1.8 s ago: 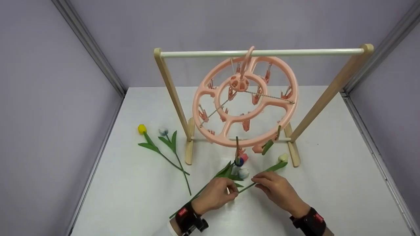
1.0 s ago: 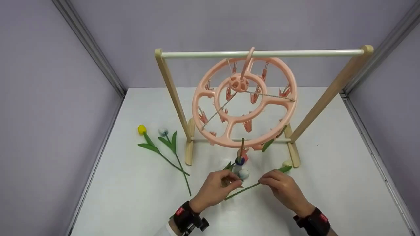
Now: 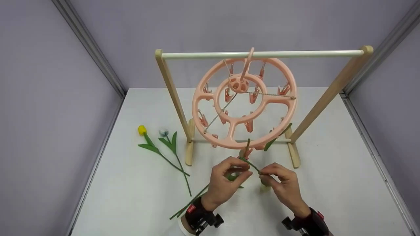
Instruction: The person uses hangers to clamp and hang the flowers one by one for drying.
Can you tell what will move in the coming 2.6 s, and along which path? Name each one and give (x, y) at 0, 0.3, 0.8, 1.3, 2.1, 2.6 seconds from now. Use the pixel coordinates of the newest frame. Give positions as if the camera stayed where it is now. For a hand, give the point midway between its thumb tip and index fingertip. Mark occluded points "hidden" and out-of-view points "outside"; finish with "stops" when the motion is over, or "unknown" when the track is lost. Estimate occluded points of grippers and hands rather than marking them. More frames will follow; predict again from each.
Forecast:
right hand: (260, 172) (257, 174) (255, 176) (276, 161) (290, 105) (284, 90)

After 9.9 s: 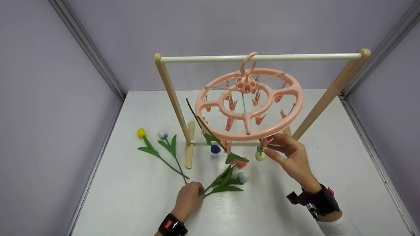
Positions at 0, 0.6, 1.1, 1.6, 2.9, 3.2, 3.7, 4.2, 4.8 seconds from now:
coral pink tulip: (212, 185) (210, 181) (207, 173) (208, 172) (240, 184) (243, 190) (245, 192) (255, 191) (260, 181)
left hand: (205, 193) (203, 187) (198, 181) (201, 181) (226, 191) (229, 195) (233, 197) (230, 194) (230, 176)
right hand: (266, 143) (273, 157) (276, 165) (273, 171) (234, 193) (234, 192) (239, 194) (246, 190) (256, 181)

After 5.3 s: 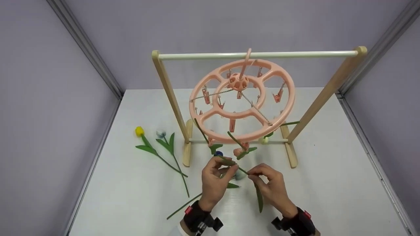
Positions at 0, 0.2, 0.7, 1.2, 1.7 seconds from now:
right hand: (248, 173) (247, 173) (260, 169) (286, 136) unknown

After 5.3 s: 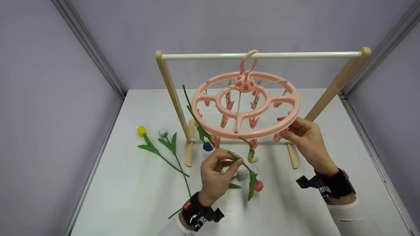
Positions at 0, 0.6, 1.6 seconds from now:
coral pink tulip: hidden (254, 170) (251, 156)

